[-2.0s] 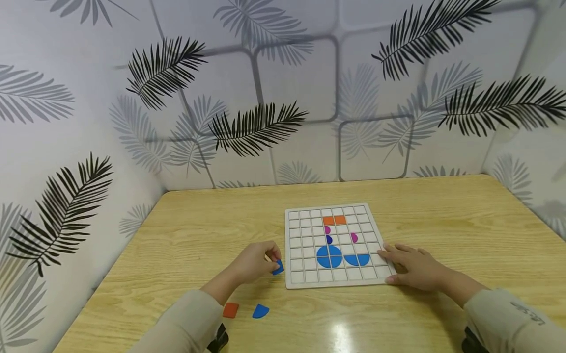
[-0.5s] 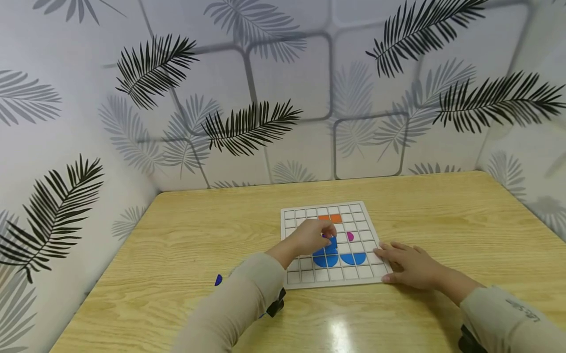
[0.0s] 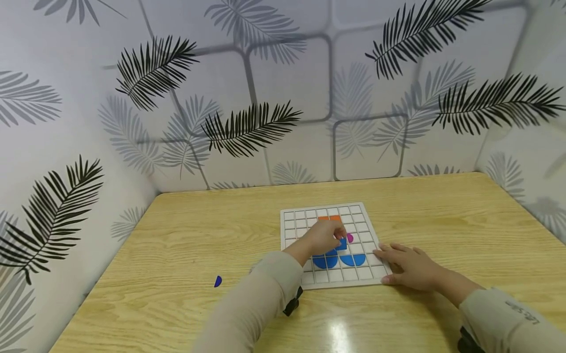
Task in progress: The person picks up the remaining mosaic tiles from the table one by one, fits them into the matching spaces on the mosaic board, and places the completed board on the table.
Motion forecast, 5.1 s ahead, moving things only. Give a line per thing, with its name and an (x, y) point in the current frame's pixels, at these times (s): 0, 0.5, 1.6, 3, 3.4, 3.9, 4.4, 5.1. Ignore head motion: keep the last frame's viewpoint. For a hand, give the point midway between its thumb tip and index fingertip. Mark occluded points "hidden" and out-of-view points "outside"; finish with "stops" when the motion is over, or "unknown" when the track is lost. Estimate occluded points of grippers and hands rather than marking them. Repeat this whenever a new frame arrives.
left hand: (339, 236) (342, 238) (341, 240) (333, 238) (321, 246) (297, 260) (279, 281) (261, 301)

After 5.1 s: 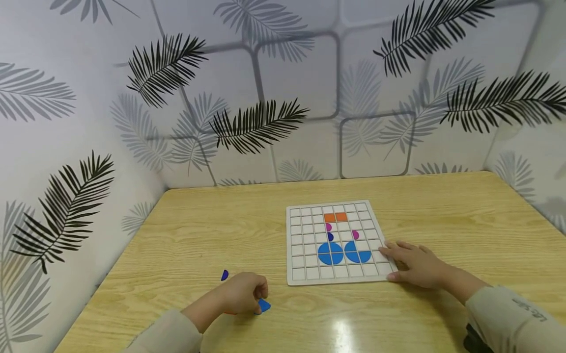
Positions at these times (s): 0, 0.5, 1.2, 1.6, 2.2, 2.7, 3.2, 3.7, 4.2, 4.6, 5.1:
blue quarter-circle tile: (264, 306) (263, 306) (266, 308) (267, 306) (289, 277) (309, 257) (338, 245) (356, 241) (358, 240) (361, 245) (363, 246)
left hand: (267, 296) (267, 297) (269, 300) (269, 296) (295, 268) (312, 245) (337, 234) (350, 233) (353, 232) (354, 234) (357, 238)

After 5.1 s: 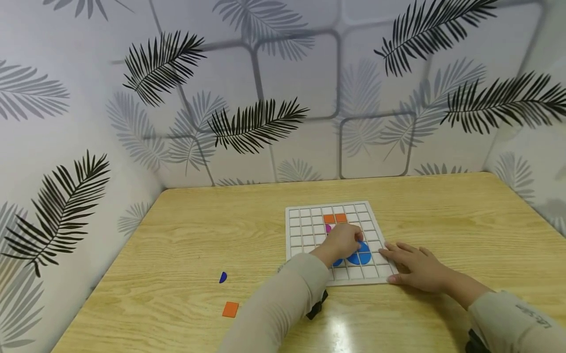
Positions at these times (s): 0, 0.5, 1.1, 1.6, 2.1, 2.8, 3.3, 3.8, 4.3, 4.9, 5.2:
left hand: (357, 239) (358, 240) (356, 236) (347, 232) (326, 241) (281, 245) (254, 251) (233, 262) (230, 268) (229, 268) (231, 263)

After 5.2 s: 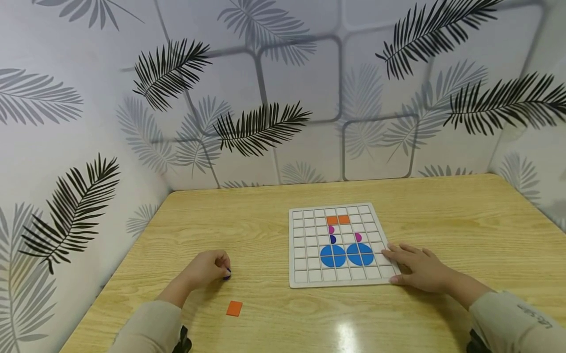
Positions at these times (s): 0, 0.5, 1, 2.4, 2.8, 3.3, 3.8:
dark blue semicircle tile: (228, 272) (250, 260) (279, 243) (342, 223) (352, 223) (357, 226) (357, 227)
left hand: (235, 263) (255, 250) (282, 235) (340, 218) (349, 218) stops

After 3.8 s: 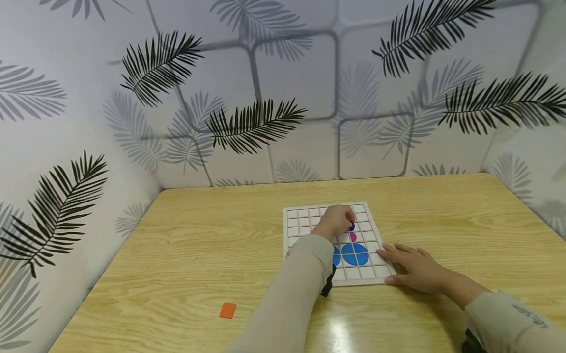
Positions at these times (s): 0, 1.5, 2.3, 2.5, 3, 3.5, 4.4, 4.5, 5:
left hand: (347, 218) (342, 211) (327, 221) (317, 231) (283, 255) (258, 277) (237, 299) stops

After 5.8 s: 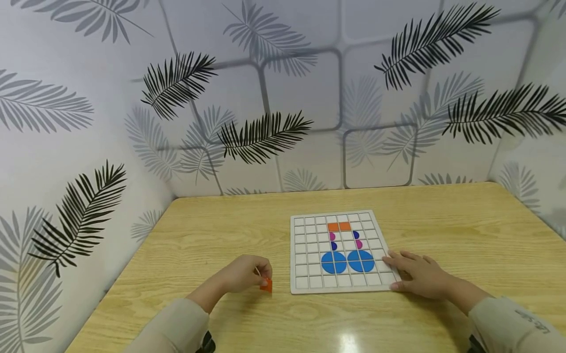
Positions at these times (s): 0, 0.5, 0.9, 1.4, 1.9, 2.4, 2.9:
orange square tile: (266, 284) (294, 254) (320, 240) (343, 229) (352, 225) (356, 222) (357, 223)
left hand: (270, 272) (295, 245) (319, 233) (338, 222) (347, 219) (350, 217) (352, 217)

